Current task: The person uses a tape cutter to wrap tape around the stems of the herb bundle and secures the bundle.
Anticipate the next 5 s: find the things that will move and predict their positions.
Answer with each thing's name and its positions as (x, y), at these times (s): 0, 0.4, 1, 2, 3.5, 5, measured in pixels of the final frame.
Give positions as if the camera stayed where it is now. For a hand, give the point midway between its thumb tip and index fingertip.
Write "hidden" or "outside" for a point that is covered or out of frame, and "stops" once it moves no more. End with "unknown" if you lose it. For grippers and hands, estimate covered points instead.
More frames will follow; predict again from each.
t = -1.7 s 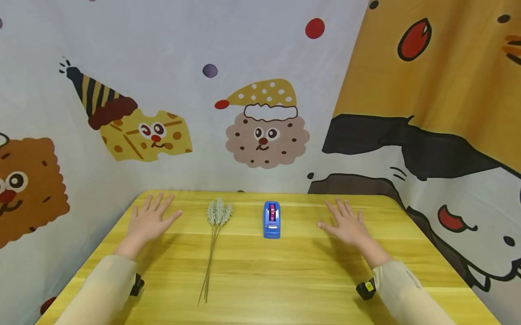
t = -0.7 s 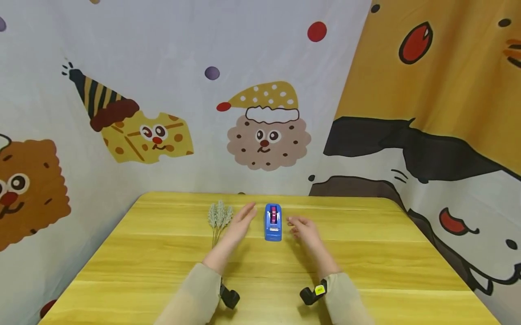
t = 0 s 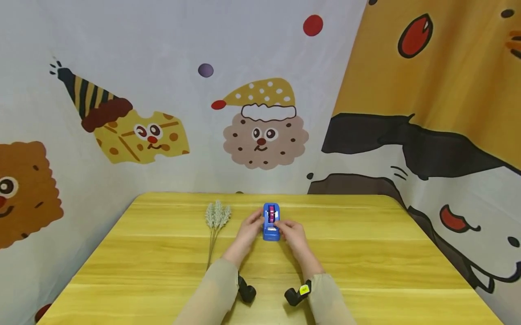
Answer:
right hand: (277, 224) (276, 226) (273, 226) (271, 227) (273, 228) (275, 241)

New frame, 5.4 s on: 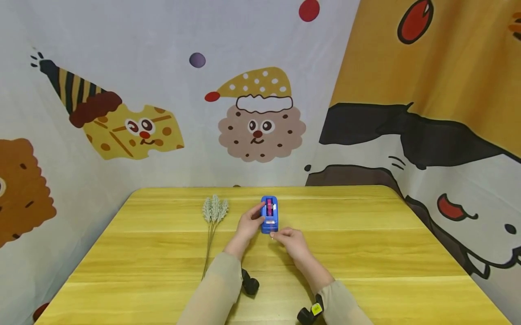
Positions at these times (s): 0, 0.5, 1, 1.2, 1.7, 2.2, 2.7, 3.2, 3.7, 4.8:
left hand: (266, 210) (266, 210) (266, 210) (266, 210) (266, 210) (266, 211) (266, 210) (266, 210) (266, 210) (216, 213)
right hand: (273, 238) (273, 240) (273, 244) (274, 246) (274, 253) (275, 258) (274, 262) stops

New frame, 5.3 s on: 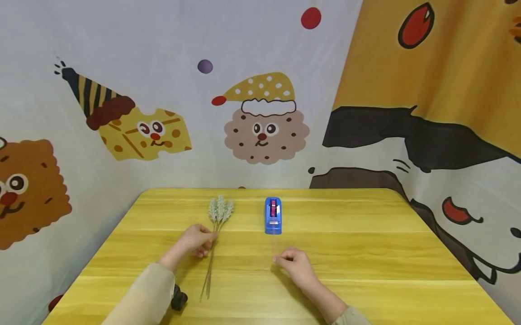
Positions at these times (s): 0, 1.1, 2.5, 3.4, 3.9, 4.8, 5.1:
pale green herb bundle: (216, 236) (214, 235) (208, 232) (206, 212) (210, 254) (260, 279) (271, 268)
left hand: (215, 236) (214, 245) (212, 236) (200, 226) (198, 256) (248, 278) (262, 270)
right hand: (275, 262) (275, 263) (276, 263) (274, 258) (275, 255) (278, 248) (277, 246)

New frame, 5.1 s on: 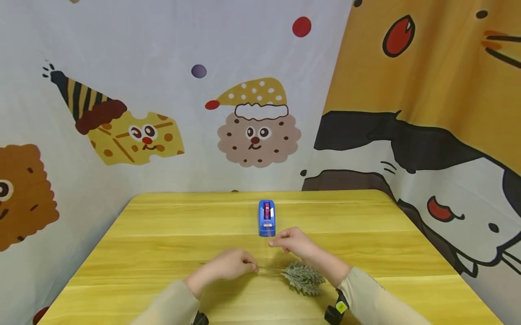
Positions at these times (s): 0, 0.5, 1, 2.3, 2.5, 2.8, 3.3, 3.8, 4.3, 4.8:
pale green herb bundle: (267, 269) (276, 249) (279, 253) (282, 251) stops
left hand: (257, 272) (266, 254) stops
right hand: (272, 247) (273, 250) (272, 257) (274, 260) (273, 259) (273, 260) (272, 259) (271, 254) stops

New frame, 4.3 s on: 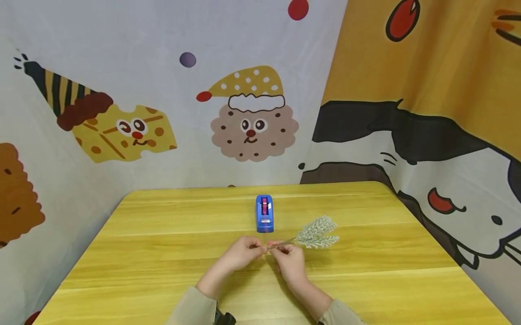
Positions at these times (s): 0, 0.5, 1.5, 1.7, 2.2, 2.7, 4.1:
right hand: (271, 248) (270, 248) (268, 252) (267, 252) (268, 255) (276, 260) (280, 255)

